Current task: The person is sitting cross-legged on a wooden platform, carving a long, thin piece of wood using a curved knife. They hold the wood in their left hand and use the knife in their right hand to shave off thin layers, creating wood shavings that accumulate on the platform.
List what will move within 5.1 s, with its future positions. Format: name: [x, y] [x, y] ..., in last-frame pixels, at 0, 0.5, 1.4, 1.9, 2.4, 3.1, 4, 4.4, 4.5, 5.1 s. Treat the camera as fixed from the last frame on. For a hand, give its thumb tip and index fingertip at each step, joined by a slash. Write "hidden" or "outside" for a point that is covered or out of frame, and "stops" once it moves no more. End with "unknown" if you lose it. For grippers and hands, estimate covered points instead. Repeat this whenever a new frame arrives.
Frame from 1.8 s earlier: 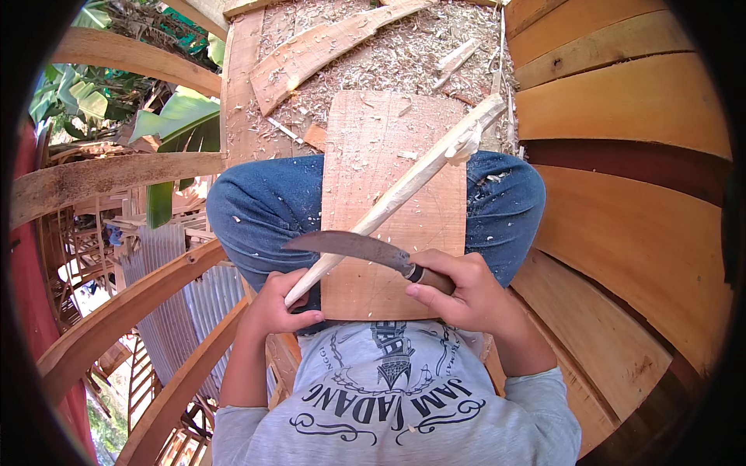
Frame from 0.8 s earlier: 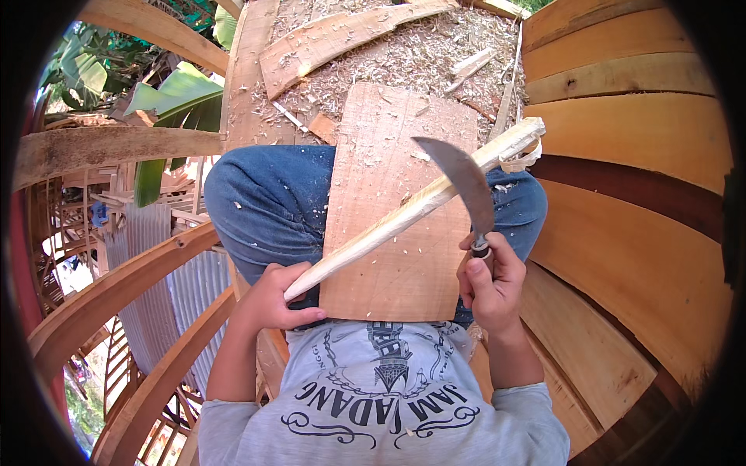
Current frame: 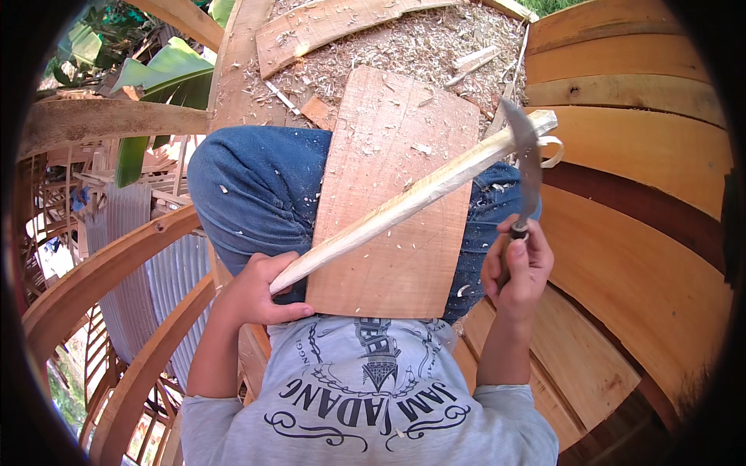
long pale wooden stick: [413, 199] [413, 197] [391, 169] [383, 156] [372, 154] [404, 169] [396, 159] [421, 164] [407, 166] [409, 175]
curved knife with wooden handle: [529, 172] [545, 201] [446, 172] [428, 157] [391, 178] [473, 160] [430, 187] [507, 145] [424, 194] [445, 204]
left hand: [312, 313]/[292, 287] [309, 312]/[297, 283] [308, 308]/[310, 261] [306, 301]/[287, 278] [307, 303]/[281, 282] [323, 340]/[295, 317] [321, 335]/[293, 319] [330, 337]/[302, 315] [331, 336]/[305, 312] [326, 338]/[298, 313]
right hand: [528, 237]/[513, 225] [502, 253]/[505, 237] [453, 191]/[500, 208] [431, 189]/[470, 208] [426, 179]/[464, 201] [458, 200]/[491, 217] [461, 202]/[494, 211] [490, 187]/[508, 201] [499, 177]/[505, 193] [453, 229]/[498, 217]

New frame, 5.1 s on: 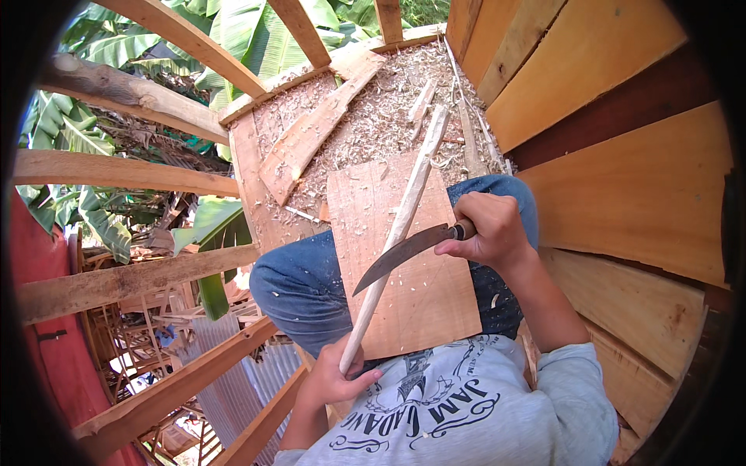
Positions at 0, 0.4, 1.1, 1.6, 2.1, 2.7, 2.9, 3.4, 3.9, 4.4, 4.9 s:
long pale wooden stick: [399, 233] [403, 232] [417, 234] [360, 231] [366, 226] [381, 222] [371, 229] [374, 225] [349, 225] [366, 227] [366, 223]
curved knife with wooden handle: [414, 245] [406, 263] [510, 151] [436, 232] [391, 238] [476, 140] [386, 220] [458, 93] [368, 204] [415, 160] [398, 147]
left hand: [381, 376]/[354, 363] [386, 375]/[360, 362] [379, 362]/[361, 348] [353, 337]/[339, 335] [356, 334]/[343, 328] [357, 331]/[346, 330] [356, 330]/[347, 327] [356, 333]/[348, 329] [351, 326]/[343, 324] [354, 326]/[345, 328] [357, 321]/[346, 323]
right hand: [427, 259]/[466, 230] [426, 259]/[455, 237] [495, 186]/[488, 198] [442, 254]/[458, 247] [400, 252]/[437, 245] [455, 171]/[491, 190] [391, 239]/[437, 231] [455, 117]/[486, 144] [375, 221]/[424, 206] [416, 182]/[454, 187] [402, 166]/[445, 171]

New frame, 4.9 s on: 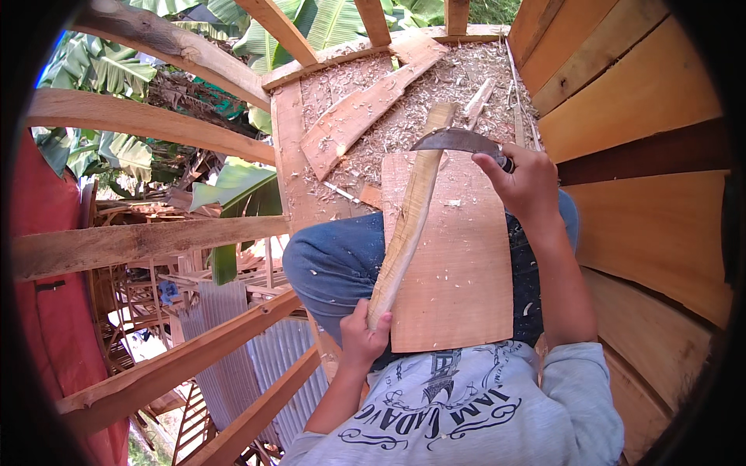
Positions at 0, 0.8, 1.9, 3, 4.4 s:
long pale wooden stick: [414, 212] [421, 213] [378, 205] [388, 204] [378, 209]
curved knife with wooden handle: [466, 141] [481, 126] [416, 219] [410, 164] [399, 157]
left hand: [391, 312]/[377, 312] [397, 309]/[382, 310] [358, 321]/[364, 327] [376, 329]/[375, 314] [381, 336]/[375, 307]
right hand: [470, 161]/[506, 174] [483, 156]/[529, 164] [424, 237]/[466, 232] [421, 186]/[465, 185] [409, 186]/[435, 182]

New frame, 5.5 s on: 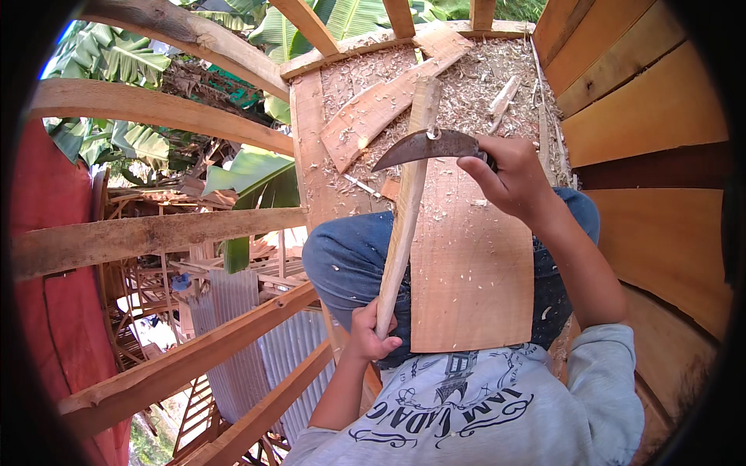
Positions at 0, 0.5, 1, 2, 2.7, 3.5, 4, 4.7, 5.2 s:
long pale wooden stick: [408, 204] [412, 213] [419, 215] [412, 209] [429, 223] [452, 227] [466, 232] stops
curved knife with wooden handle: [441, 143] [412, 251] [449, 166] [467, 156] [440, 239] [566, 173] [523, 230] [522, 191] [485, 241]
left hand: [406, 342]/[397, 306] [403, 344]/[394, 305] [403, 344]/[398, 306] [397, 335]/[380, 328] [397, 330]/[383, 329] [400, 330]/[398, 316] [405, 328]/[399, 321] stops
right hand: [456, 165]/[473, 162] [435, 238]/[463, 223] [470, 205]/[474, 197] [506, 201]/[501, 194] [477, 275]/[475, 257] [561, 236]/[553, 230] [538, 285]/[530, 278] [530, 261]/[524, 255] [528, 263]/[516, 262]

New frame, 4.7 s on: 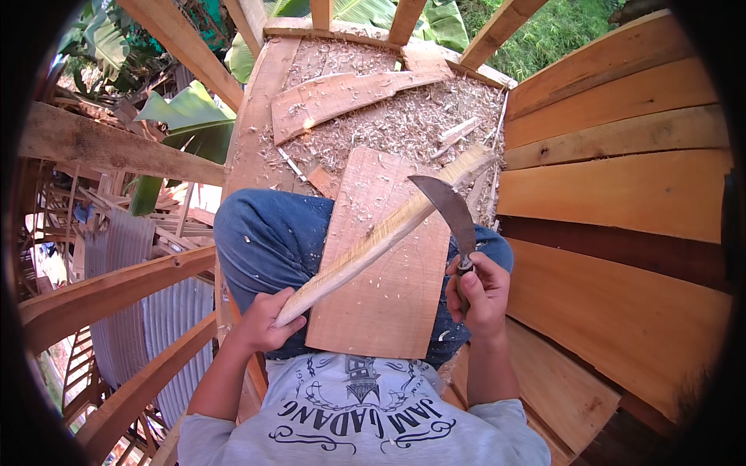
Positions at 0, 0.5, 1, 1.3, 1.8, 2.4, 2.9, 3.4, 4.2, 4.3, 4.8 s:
long pale wooden stick: [385, 235] [386, 237] [385, 232] [381, 233] [376, 224] [378, 227] [370, 226] [372, 228] [374, 226] [375, 226] [381, 228]
curved knife with wooden handle: [456, 217] [407, 253] [452, 212] [451, 210] [450, 200] [449, 200] [447, 193] [451, 199] [401, 244] [516, 189] [478, 227]
right hand: [447, 282]/[441, 276] [446, 284]/[432, 280] [450, 267]/[439, 257] [443, 270]/[436, 257] [461, 251]/[446, 241] [449, 260]/[437, 250] [459, 247]/[447, 240] [450, 251]/[452, 239] [426, 281]/[424, 270] [498, 234]/[490, 227] [452, 262]/[463, 253]

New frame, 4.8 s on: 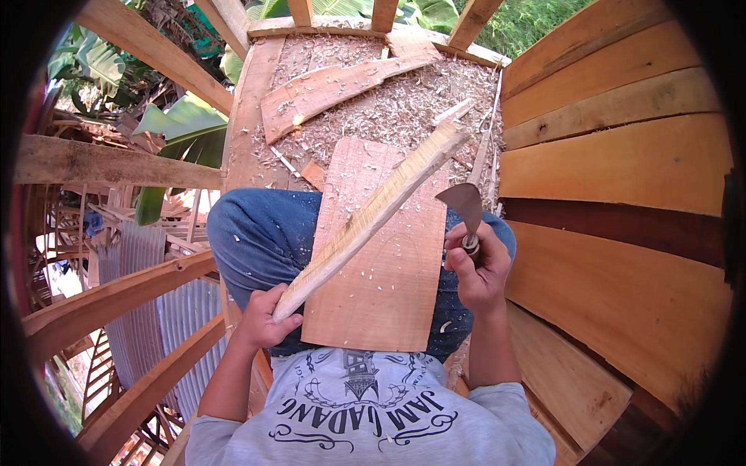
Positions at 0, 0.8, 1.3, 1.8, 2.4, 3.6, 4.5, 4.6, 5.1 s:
long pale wooden stick: [372, 218] [383, 228] [382, 227] [382, 226] [376, 223] [386, 226] [369, 214] [364, 220] [362, 221]
curved knife with wooden handle: [467, 210] [481, 172] [476, 166] [475, 170] [445, 180] [482, 184] [433, 167] [353, 253] [497, 164]
left hand: [303, 317]/[292, 305] [309, 315]/[293, 308] [313, 311]/[297, 304] [318, 308]/[298, 302] [319, 301]/[299, 299] [317, 307]/[298, 304] [311, 323]/[304, 289] [309, 324]/[301, 295] [305, 327]/[301, 297]
right hand: [441, 249]/[452, 238] [476, 193]/[501, 212] [473, 184]/[502, 205] [467, 196]/[495, 219] [450, 200]/[485, 221] [474, 203]/[493, 230] [416, 199]/[452, 214] [378, 235]/[425, 227] [479, 188]/[473, 215]

